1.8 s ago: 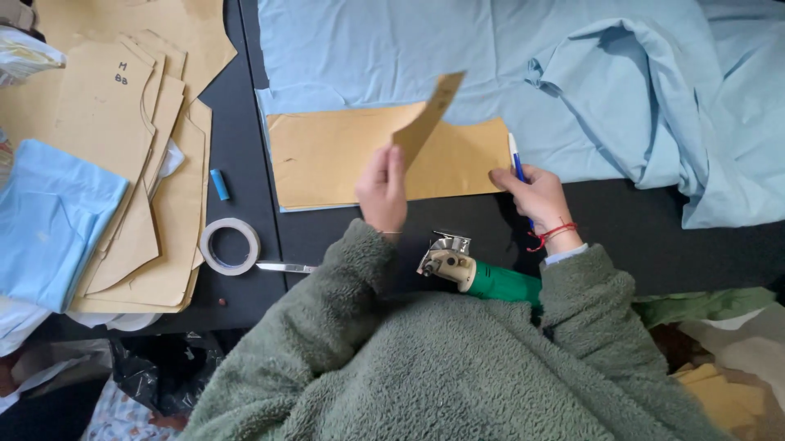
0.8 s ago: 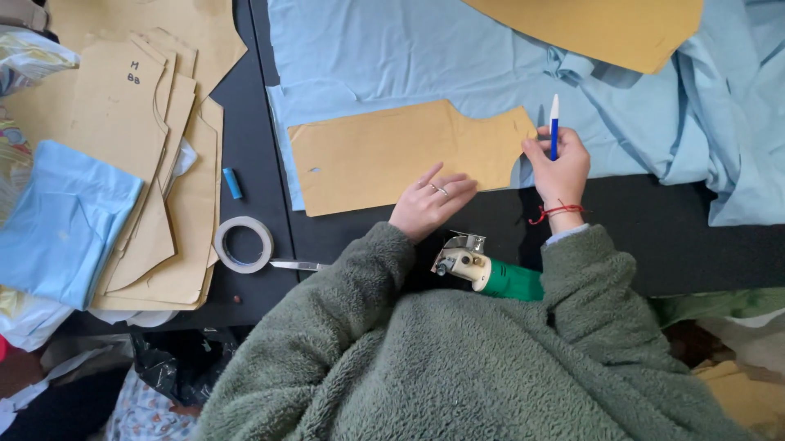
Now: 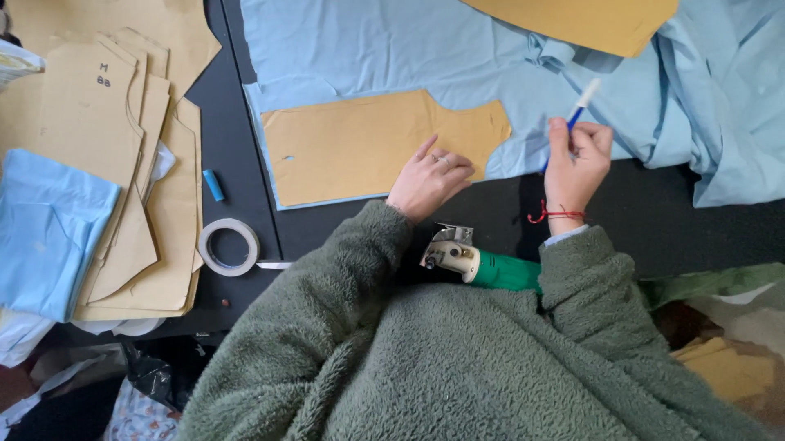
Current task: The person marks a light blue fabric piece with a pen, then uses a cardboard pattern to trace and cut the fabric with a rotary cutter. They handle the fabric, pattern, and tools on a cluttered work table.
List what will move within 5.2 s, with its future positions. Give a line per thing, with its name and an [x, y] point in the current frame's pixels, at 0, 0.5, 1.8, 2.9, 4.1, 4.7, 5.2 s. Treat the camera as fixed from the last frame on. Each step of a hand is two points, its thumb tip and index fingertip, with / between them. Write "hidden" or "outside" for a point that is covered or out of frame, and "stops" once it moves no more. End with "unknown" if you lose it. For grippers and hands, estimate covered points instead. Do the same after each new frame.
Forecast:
tan cardboard bodice pattern: [378, 147] [372, 143] [382, 145] [382, 145] [739, 303] outside [756, 365]
yellow-brown cardboard bodice pattern: [579, 21] [579, 21] [579, 21] [579, 21] outside outside [761, 366]
blue and white pen: [573, 120] [553, 166] [562, 132] [490, 224] hidden hidden [554, 176]
left hand: [464, 184]/[469, 172] [440, 198]/[462, 107] [408, 171]/[405, 160] [473, 190]/[515, 133] [575, 262]/[599, 194] [707, 294]/[704, 256] [644, 294]/[659, 265]
right hand: [554, 123]/[559, 133] [543, 151]/[549, 131] [547, 141]/[557, 106] [486, 224]/[486, 210] [734, 314]/[732, 281] [608, 363]/[618, 346] [683, 399]/[693, 400]

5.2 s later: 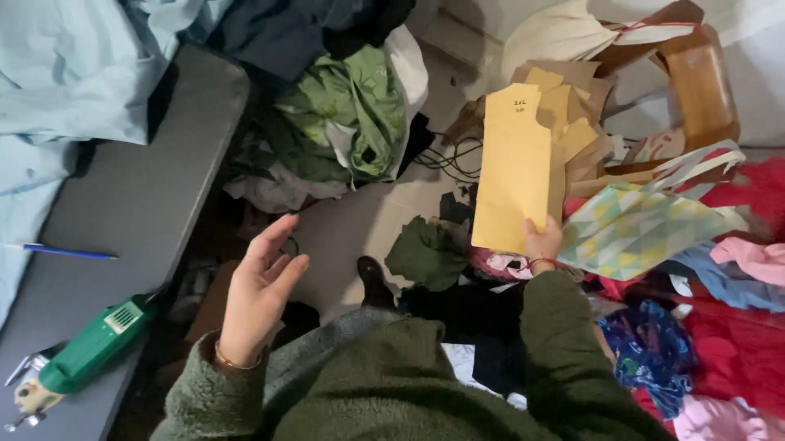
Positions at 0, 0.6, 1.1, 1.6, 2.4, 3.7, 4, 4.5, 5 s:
tan cardboard bodice pattern: [513, 165] [586, 306] hidden hidden hidden hidden hidden hidden hidden
yellow-brown cardboard bodice pattern: [513, 165] [586, 306] hidden hidden hidden hidden hidden hidden hidden
green electric rotary cutter: [86, 353] [86, 353] outside [149, 347] [83, 318] [48, 293] [47, 284] [43, 258] [13, 242]
left hand: [306, 263]/[295, 220] [396, 291]/[391, 253] outside/[84, 423] [62, 338]/[56, 327] [119, 290]/[99, 266] stops
right hand: [526, 217]/[534, 209] [437, 253]/[441, 224] [188, 400]/[141, 386] [222, 299]/[230, 284] [170, 288]/[178, 268] [110, 259]/[124, 237] [113, 256]/[126, 231] [103, 237]/[114, 212] [69, 226]/[83, 198]

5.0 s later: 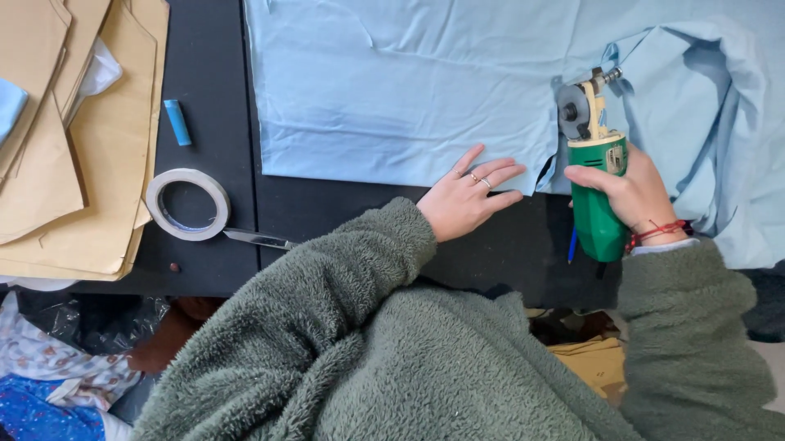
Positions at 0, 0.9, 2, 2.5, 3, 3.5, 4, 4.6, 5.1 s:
green electric rotary cutter: [595, 169] [641, 103] [591, 99] [574, 114] [585, 83] [566, 41] [516, 35] [463, 25] [402, 14]
left hand: [489, 208]/[515, 195] [491, 211]/[516, 197] [466, 119]/[474, 97] [462, 121]/[477, 93] [458, 126]/[474, 95] [457, 125]/[474, 95] [454, 127]/[469, 96] [457, 124]/[465, 105] [457, 123]/[469, 99]
right hand: [573, 172]/[581, 157] [675, 143]/[659, 80] [608, 147]/[610, 75] [559, 153]/[567, 106] [578, 117]/[587, 65] [600, 85]/[582, 18] [541, 79]/[522, 13] [486, 67]/[470, 4] [428, 57]/outside

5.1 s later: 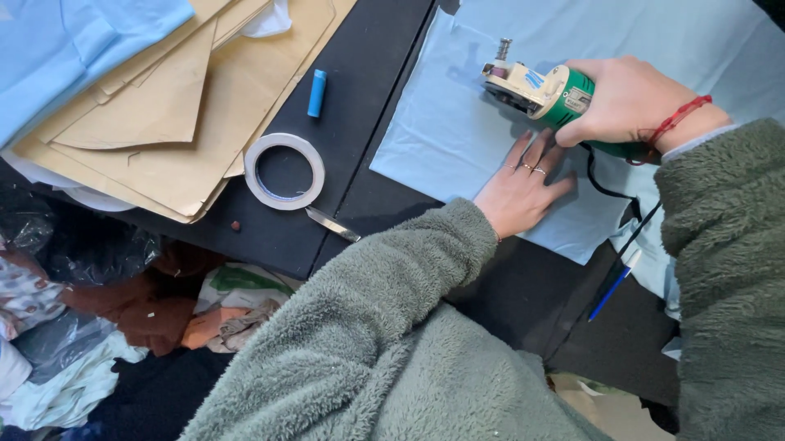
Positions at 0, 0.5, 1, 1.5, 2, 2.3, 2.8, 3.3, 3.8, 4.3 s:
green electric rotary cutter: [552, 96] [502, 60] [443, 32] [479, 235] [390, 285] [378, 266] [371, 263] [380, 239] [397, 205] [407, 175]
left hand: [553, 194]/[570, 178] [549, 189]/[564, 173] [555, 190]/[572, 163] [362, 171]/[359, 164] [380, 186]/[374, 183] [378, 172]/[373, 169] [381, 169]/[375, 168] [378, 173]/[372, 173] stops
right hand: [564, 137]/[557, 79] [521, 109]/[513, 52] [470, 89]/[469, 34] [471, 235]/[476, 215] [378, 267]/[399, 257] [371, 243]/[394, 239] [370, 236]/[392, 234] [381, 213]/[400, 213] [397, 174]/[413, 175] [409, 142]/[419, 149]

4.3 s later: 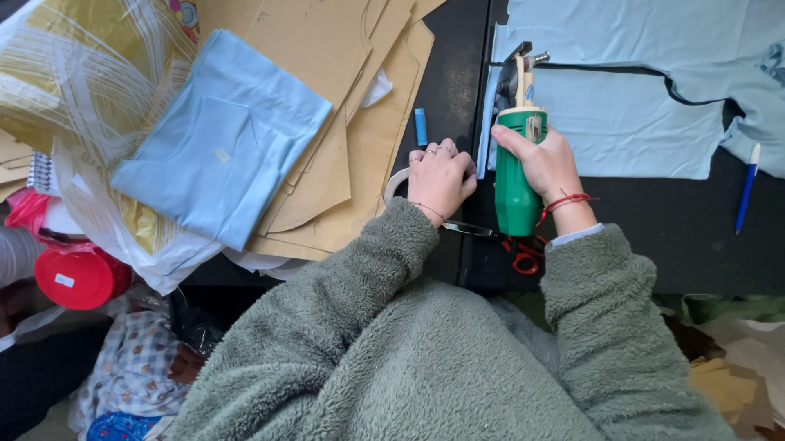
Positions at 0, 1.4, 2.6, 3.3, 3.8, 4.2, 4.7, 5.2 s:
green electric rotary cutter: [519, 145] [744, 304] [741, 278] outside stops
light blue cut fabric piece: [607, 127] [607, 127] [607, 127] [579, 151] [587, 151] [592, 175] [622, 158] [661, 49]
left hand: [470, 177]/[464, 177] [355, 281]/[353, 277] [446, 95]/[436, 93] [457, 96]/[445, 91] [491, 113]/[484, 109] [523, 236]/[518, 230] [512, 164]/[504, 154] [515, 42]/[510, 18]
right hand: [500, 129]/[507, 137] [699, 295]/[751, 304] [693, 288]/[754, 298] [630, 197]/[650, 171] [624, 210]/[638, 189] [633, 200]/[643, 157] [743, 181]/[757, 178] [748, 105]/[761, 105]

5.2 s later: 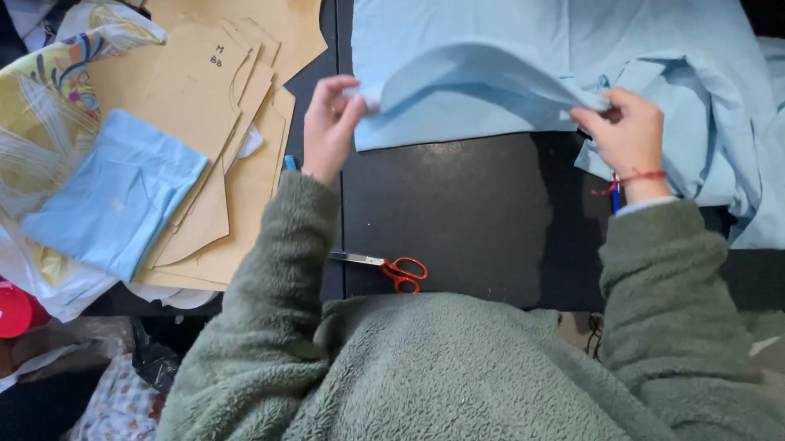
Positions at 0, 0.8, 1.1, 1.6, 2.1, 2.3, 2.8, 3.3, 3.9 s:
light blue cut fabric piece: [478, 86] [462, 75] [473, 81] [464, 150] [511, 161] [474, 220] [471, 232] [462, 225] [458, 226]
left hand: [358, 101]/[351, 84] [318, 8]/outside [356, 97]/[353, 86] [359, 204]/[359, 197] [304, 193]/[295, 190] [338, 290]/[338, 288] [372, 262]/[373, 258] [356, 202]/[356, 200] [360, 242]/[347, 226]

